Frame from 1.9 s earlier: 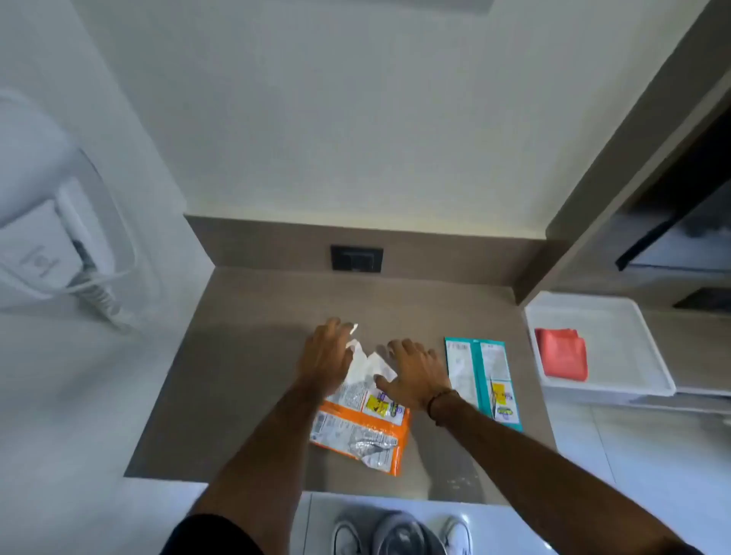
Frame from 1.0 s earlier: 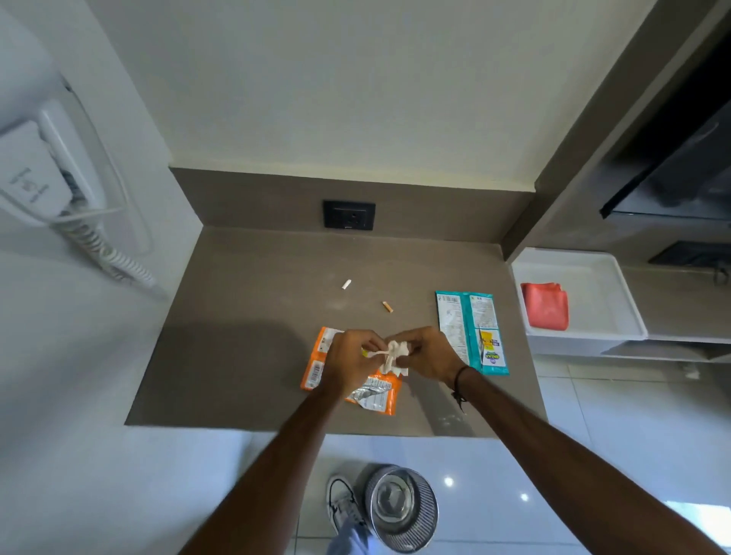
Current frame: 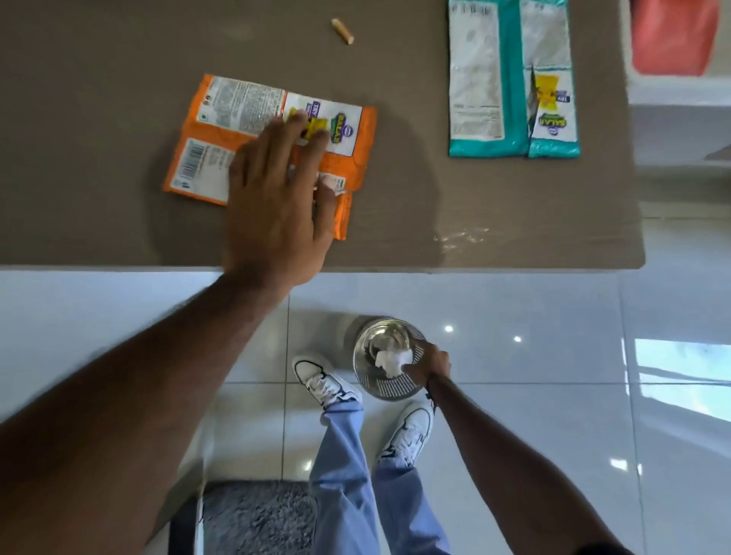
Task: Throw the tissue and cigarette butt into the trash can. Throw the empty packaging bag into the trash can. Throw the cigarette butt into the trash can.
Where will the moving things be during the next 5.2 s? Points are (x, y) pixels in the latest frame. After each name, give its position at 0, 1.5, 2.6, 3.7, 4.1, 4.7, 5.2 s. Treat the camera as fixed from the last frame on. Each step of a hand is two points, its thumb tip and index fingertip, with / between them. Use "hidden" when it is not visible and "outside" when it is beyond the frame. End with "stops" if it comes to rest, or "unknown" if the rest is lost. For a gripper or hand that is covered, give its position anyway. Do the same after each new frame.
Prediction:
orange snack bag: (272, 146) (499, 73) (457, 131) (413, 361) (364, 346) stops
teal snack bag: (513, 76) (513, 76) (486, 217) (419, 345) (386, 355) stops
orange cigarette butt: (343, 31) (343, 31) (343, 31) (343, 31) (343, 31) (343, 31) (343, 15)
left hand: (321, 182)/(315, 136) outside (490, 75)/(482, 79) (333, 214)/(284, 166) (338, 208)/(286, 157) (260, 103)/(237, 71) outside/(260, 5)
right hand: (405, 367)/(412, 347) (595, 77)/(580, 99) (561, 138)/(541, 128) (426, 367)/(433, 361) (466, 387)/(450, 386) (369, 71)/(382, 35) (356, 21)/(364, 38)

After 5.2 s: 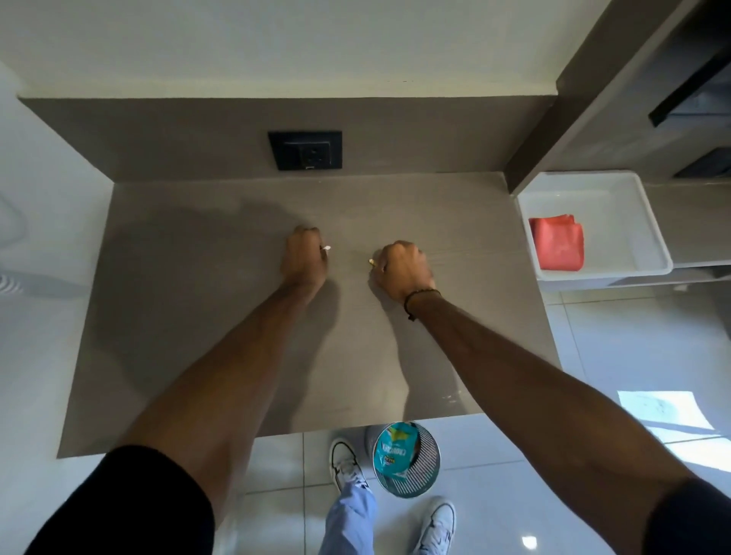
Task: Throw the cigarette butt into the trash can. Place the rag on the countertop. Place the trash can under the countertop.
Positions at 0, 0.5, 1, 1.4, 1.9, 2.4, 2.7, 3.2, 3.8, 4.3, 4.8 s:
white cigarette butt: (327, 247) (433, 454) hidden hidden hidden hidden hidden hidden hidden hidden hidden
orange cigarette butt: (372, 263) (455, 442) hidden hidden hidden hidden hidden hidden hidden hidden hidden
red folded rag: (557, 243) (557, 243) (557, 243) (557, 243) (565, 238) (559, 246) (527, 268) (503, 297) stops
round metal trash can: (404, 459) (404, 459) (404, 459) (404, 459) (404, 459) (404, 459) (404, 459) (404, 459) (405, 457) (401, 457) (440, 496)
left hand: (320, 253)/(319, 253) (429, 455)/(425, 450) (428, 458)/(427, 452) (492, 351)/(485, 331) (566, 243)/(561, 224) (552, 240)/(552, 220) (531, 254)/(511, 246) (472, 371)/(477, 359) (388, 480)/(384, 471) (388, 483)/(379, 478) outside/(401, 540)
right hand: (382, 271)/(385, 274) (457, 451)/(466, 452) (500, 461)/(494, 461) (558, 350)/(548, 345) (591, 252)/(591, 243) (573, 241)/(575, 247) (547, 273)/(546, 282) (538, 382)/(550, 380) (446, 472)/(451, 463) (441, 472)/(438, 473) (521, 548)/outside

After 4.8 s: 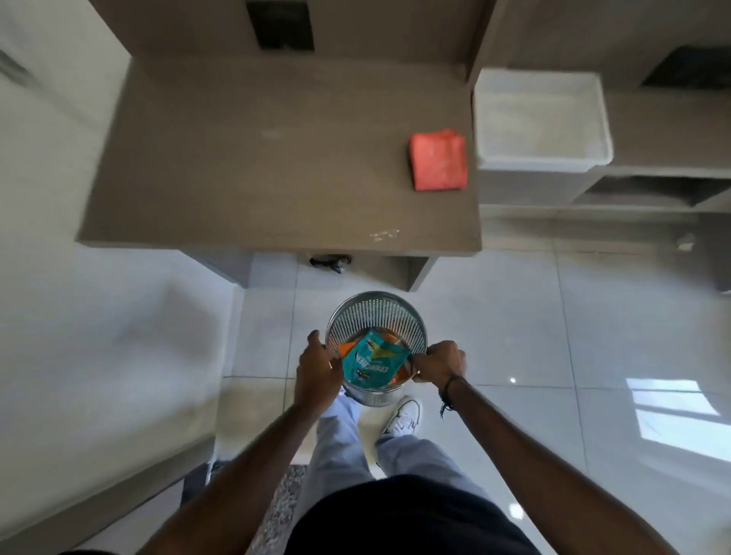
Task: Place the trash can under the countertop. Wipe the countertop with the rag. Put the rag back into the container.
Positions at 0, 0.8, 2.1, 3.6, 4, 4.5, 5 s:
red folded rag: (439, 160) (431, 157) (406, 215) (406, 214) (406, 214) (419, 192) (517, 118)
round metal trash can: (376, 347) (363, 325) (361, 297) (382, 339) (383, 339) (383, 339) hidden
left hand: (343, 357)/(325, 345) (325, 323)/(319, 321) (333, 291)/(324, 290) (367, 361)/(363, 349) (363, 288)/(369, 283) (402, 207)/(401, 197) (508, 126)/(498, 125)
right hand: (418, 356)/(417, 368) (426, 192)/(429, 146) (434, 189)/(431, 186) (405, 354)/(402, 350) (429, 278)/(422, 276) (433, 205)/(440, 205) (530, 125)/(531, 122)

